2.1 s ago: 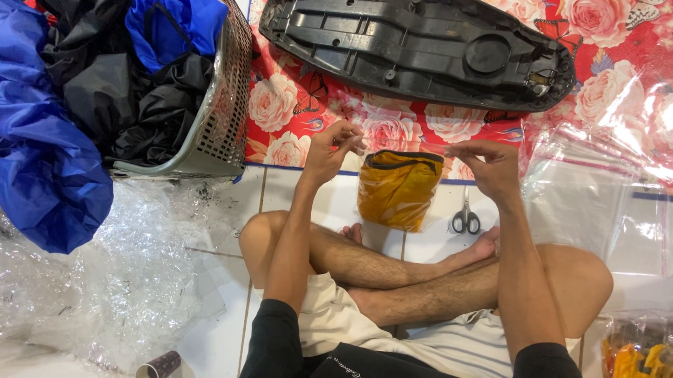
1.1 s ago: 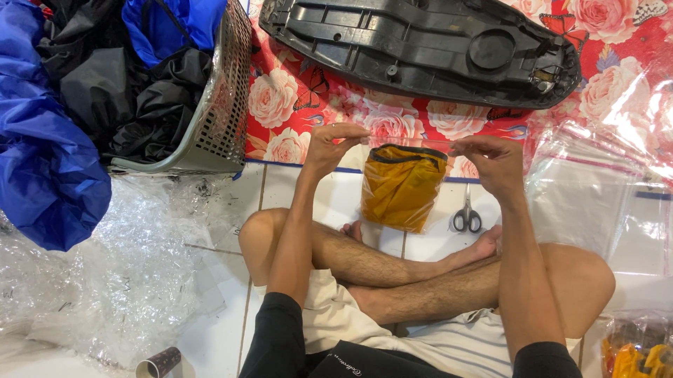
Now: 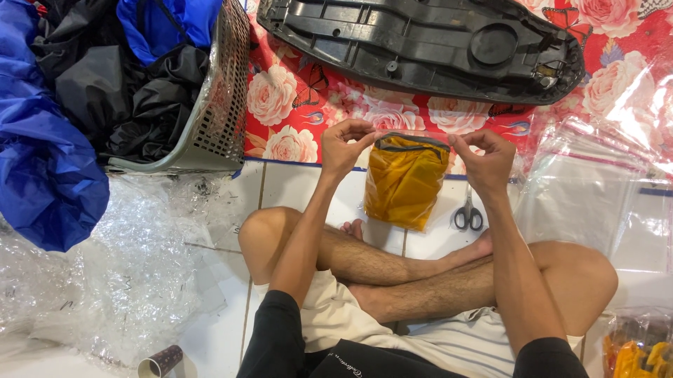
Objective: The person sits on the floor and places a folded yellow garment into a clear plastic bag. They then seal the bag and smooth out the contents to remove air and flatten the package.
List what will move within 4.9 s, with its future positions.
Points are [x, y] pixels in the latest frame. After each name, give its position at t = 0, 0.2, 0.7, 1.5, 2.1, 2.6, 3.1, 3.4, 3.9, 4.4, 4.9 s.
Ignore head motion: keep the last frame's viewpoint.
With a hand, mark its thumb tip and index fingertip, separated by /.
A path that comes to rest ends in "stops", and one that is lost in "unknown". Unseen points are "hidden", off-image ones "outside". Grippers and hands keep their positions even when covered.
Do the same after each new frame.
yellow garment in clear plastic bag: [406, 180] [406, 180] [406, 183] [405, 150] [418, 154] stops
left hand: [382, 136]/[373, 124] [381, 137]/[373, 120] [378, 140]/[375, 127] [349, 156]/[342, 143] [408, 161]/[405, 133] [397, 160]/[397, 134] stops
right hand: [450, 138]/[459, 141] [445, 142]/[460, 142] [449, 139]/[459, 131] [427, 193]/[409, 178] [408, 165]/[404, 135] [402, 160]/[407, 131] [406, 159]/[407, 132] [406, 158]/[407, 132] [406, 158]/[407, 133] [406, 154]/[409, 129] [406, 156]/[414, 138]

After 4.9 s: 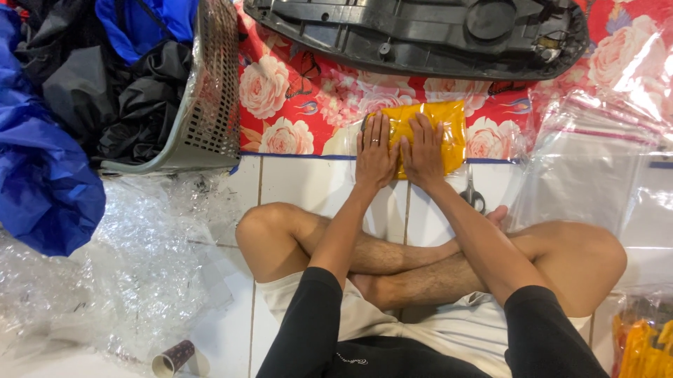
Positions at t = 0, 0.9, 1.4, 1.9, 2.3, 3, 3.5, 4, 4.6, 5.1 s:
left hand: [398, 143]/[386, 116] [391, 144]/[385, 116] [387, 144]/[380, 116] [392, 146]/[389, 111] [386, 166]/[385, 114] [382, 179]/[378, 114] [379, 183]/[378, 113] [378, 181]/[376, 114] [377, 175]/[377, 113] [382, 180]/[377, 112]
right hand: [401, 138]/[408, 119] [413, 134]/[440, 105] [371, 133]/[380, 108] [377, 131]/[380, 107] [380, 131]/[381, 107] [377, 131]/[379, 107] [401, 119]/[397, 101] [362, 137]/[372, 109] [378, 122]/[381, 101] [381, 140]/[396, 107]

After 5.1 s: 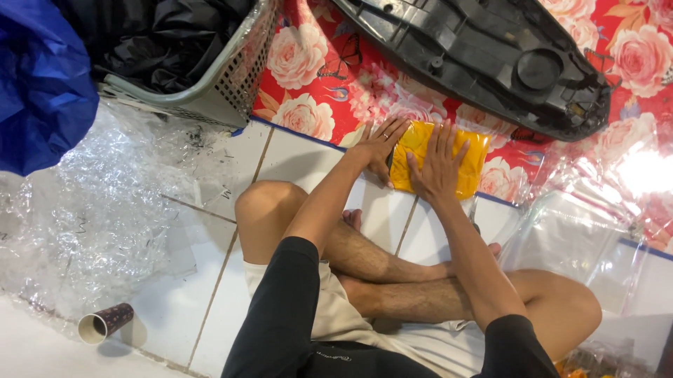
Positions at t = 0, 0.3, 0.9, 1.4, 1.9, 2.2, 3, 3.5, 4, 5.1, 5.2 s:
right hand: [411, 151]/[434, 124] [408, 149]/[433, 125] [428, 148]/[448, 120] [437, 157]/[465, 131] [436, 155]/[464, 131] [444, 154]/[465, 130] [452, 154]/[477, 132] [390, 141]/[414, 116] [387, 136]/[413, 116] [403, 152]/[431, 125] [404, 152]/[433, 124]

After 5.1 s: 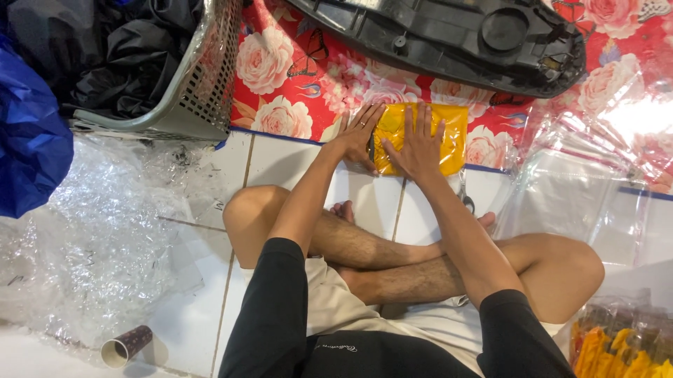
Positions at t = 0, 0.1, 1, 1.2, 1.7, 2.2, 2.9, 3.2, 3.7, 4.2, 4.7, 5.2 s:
yellow garment in clear plastic bag: [417, 140] [418, 140] [419, 141] [419, 141] [418, 141] [420, 142] [421, 142] [418, 141] [411, 139] [393, 184] [398, 185] [416, 177]
left hand: [377, 174]/[384, 105] [376, 173]/[384, 105] [378, 176]/[385, 106] [377, 175]/[385, 106] [377, 176]/[385, 107] [379, 177]/[385, 108] [374, 177]/[385, 108] [374, 174]/[373, 107] [373, 172]/[362, 179] [363, 139]/[350, 130] [362, 125]/[362, 121] [382, 138]/[383, 130]
right hand: [382, 137]/[406, 106] [383, 137]/[407, 104] [435, 131]/[449, 104] [435, 122]/[451, 98] [407, 133]/[416, 106] [460, 116]/[451, 100] [435, 142]/[455, 116] [435, 140]/[453, 116] [434, 123]/[441, 96] [441, 166]/[452, 165] [427, 137]/[429, 132] [454, 129]/[453, 130]

